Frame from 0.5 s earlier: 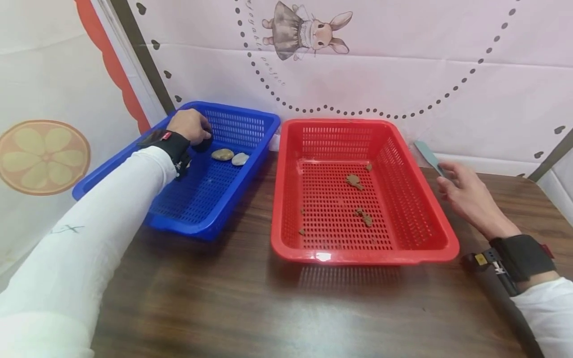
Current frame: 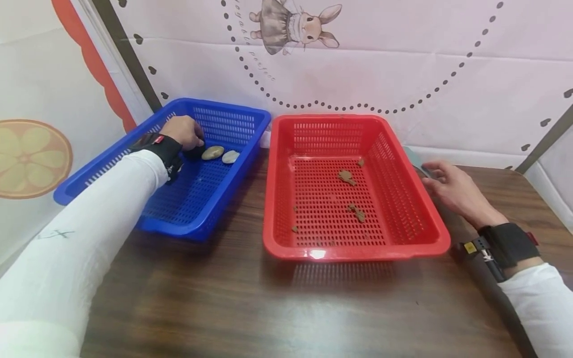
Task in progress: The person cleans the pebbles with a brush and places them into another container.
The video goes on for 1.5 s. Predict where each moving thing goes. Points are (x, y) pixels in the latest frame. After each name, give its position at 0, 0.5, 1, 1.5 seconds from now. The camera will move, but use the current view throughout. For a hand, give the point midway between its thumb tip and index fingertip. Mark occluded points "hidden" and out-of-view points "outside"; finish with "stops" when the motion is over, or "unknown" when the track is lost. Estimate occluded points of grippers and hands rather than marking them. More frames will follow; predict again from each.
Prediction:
right hand: (409, 175) (405, 180) (402, 182) (401, 187)

